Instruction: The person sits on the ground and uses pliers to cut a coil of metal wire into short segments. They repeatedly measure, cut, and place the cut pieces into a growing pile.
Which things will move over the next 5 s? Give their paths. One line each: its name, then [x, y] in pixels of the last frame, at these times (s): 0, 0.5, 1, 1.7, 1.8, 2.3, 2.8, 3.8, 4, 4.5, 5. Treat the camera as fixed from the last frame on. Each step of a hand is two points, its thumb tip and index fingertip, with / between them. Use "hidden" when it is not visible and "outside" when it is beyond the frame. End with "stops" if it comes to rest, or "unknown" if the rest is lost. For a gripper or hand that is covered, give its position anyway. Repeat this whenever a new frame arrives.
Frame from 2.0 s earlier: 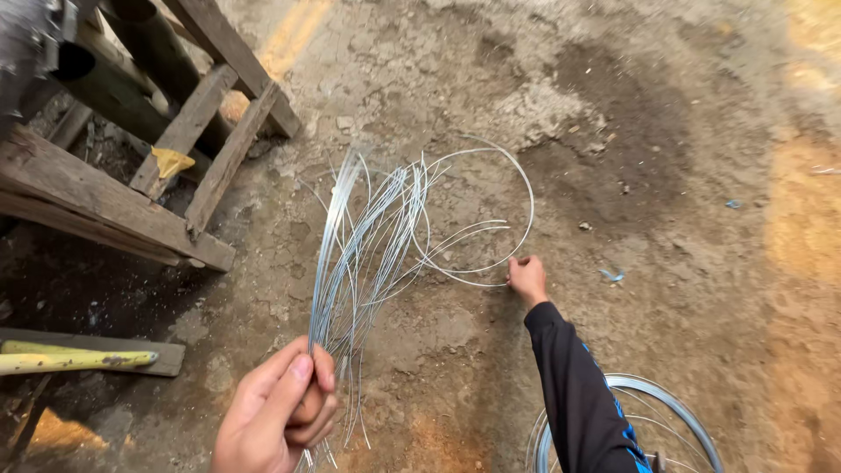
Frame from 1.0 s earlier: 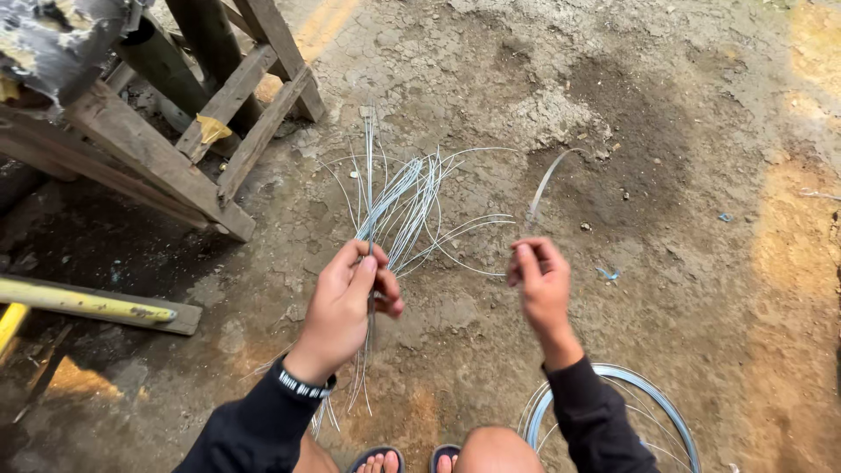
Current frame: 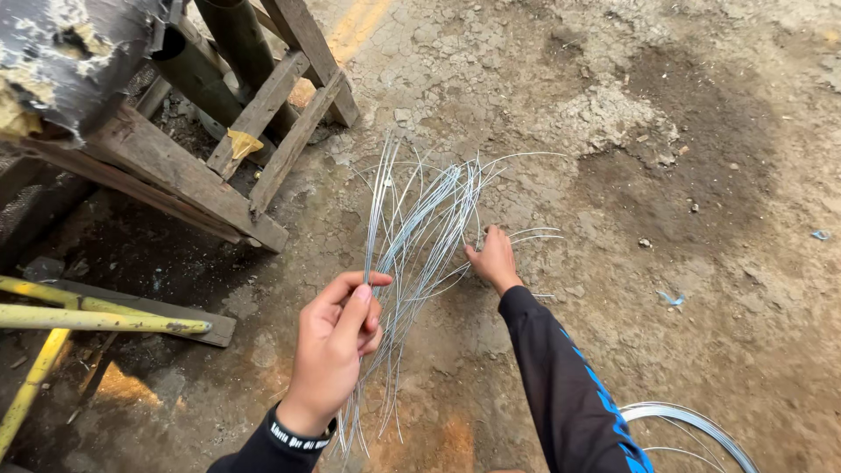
bundle of cut silver wires: [367, 282] [379, 277] [381, 283] [406, 339] [430, 369] [480, 412] [511, 421] outside outside outside outside
single curved silver wire: [468, 226] [470, 225] [496, 206] [544, 317] [514, 392] hidden hidden hidden hidden hidden hidden
left hand: [365, 291]/[386, 282] [376, 289]/[398, 281] [381, 296]/[400, 287] [397, 325]/[420, 326] [433, 335]/[454, 332] [489, 362]/[510, 358] [503, 293]/[527, 309] [439, 284]/[449, 305] [477, 364]/[488, 398] [398, 288]/[430, 312] [463, 356]/[494, 394]
right hand: [465, 246]/[487, 230] [466, 232]/[473, 234] [494, 208]/[494, 207] [544, 325]/[534, 310] [514, 386]/[506, 372] [483, 449]/[477, 430] [501, 465]/outside outside outside outside outside

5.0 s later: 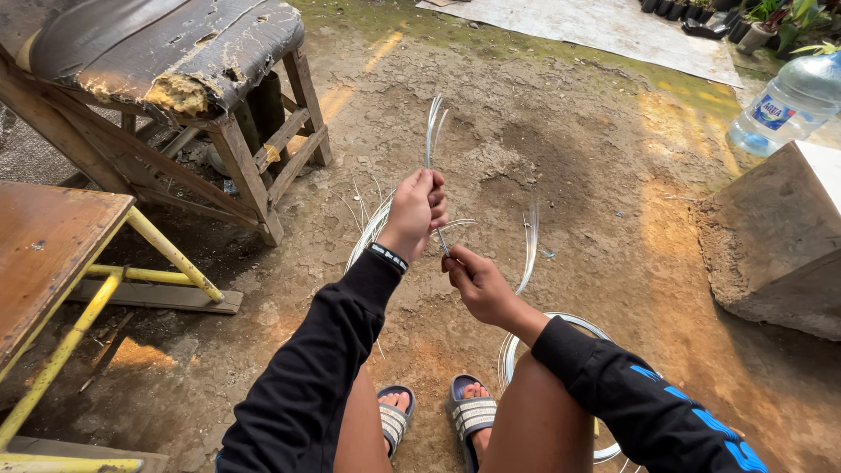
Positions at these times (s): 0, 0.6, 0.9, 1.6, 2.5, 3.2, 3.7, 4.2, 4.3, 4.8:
bundle of cut silver wires: [449, 260] [464, 248] [474, 248] [468, 245] [468, 246] [478, 242] stops
left hand: [427, 172]/[440, 185] [418, 175]/[442, 177] [422, 179]/[443, 187] [436, 191]/[435, 191] [448, 205]/[454, 194] [454, 202]/[454, 202] [447, 197]/[418, 175] [430, 188]/[426, 182] [429, 190]/[426, 186] [436, 194]/[427, 194]
right hand: [447, 266]/[448, 274] [461, 252]/[459, 262] [472, 245]/[467, 256] [467, 248]/[460, 256] [469, 248]/[461, 256] [476, 237]/[466, 240] [475, 240]/[467, 241] stops

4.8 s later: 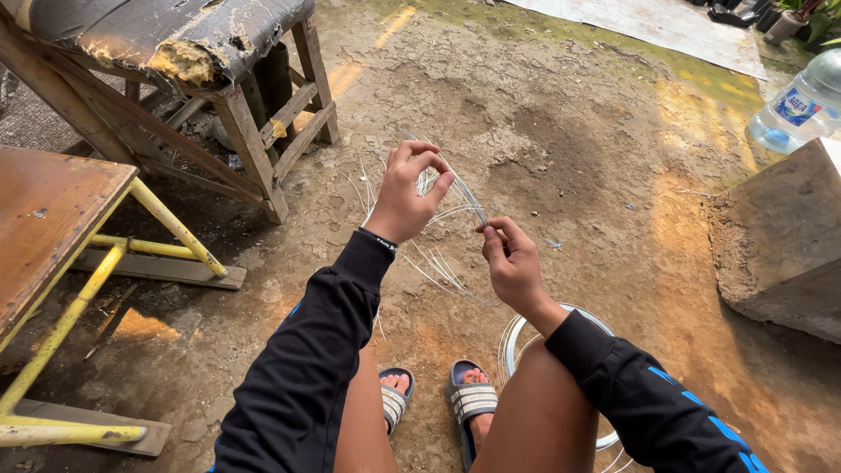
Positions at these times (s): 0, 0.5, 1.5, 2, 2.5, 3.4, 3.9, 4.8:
bundle of cut silver wires: [489, 230] [490, 233] [484, 232] [477, 236] [456, 246] [450, 242] [481, 245] [480, 246]
left hand: [451, 176]/[442, 177] [394, 145]/[395, 152] [462, 180]/[472, 187] [455, 177]/[476, 185] [408, 161]/[422, 158] [458, 174]/[464, 190] [491, 234]/[488, 252] [496, 236]/[495, 254]
right hand: [484, 231]/[478, 232] [490, 238]/[480, 242] [487, 234]/[477, 239] [479, 242]/[469, 247] [458, 251]/[453, 257] [452, 253]/[445, 254] [540, 204]/[535, 172] [542, 207]/[534, 189]

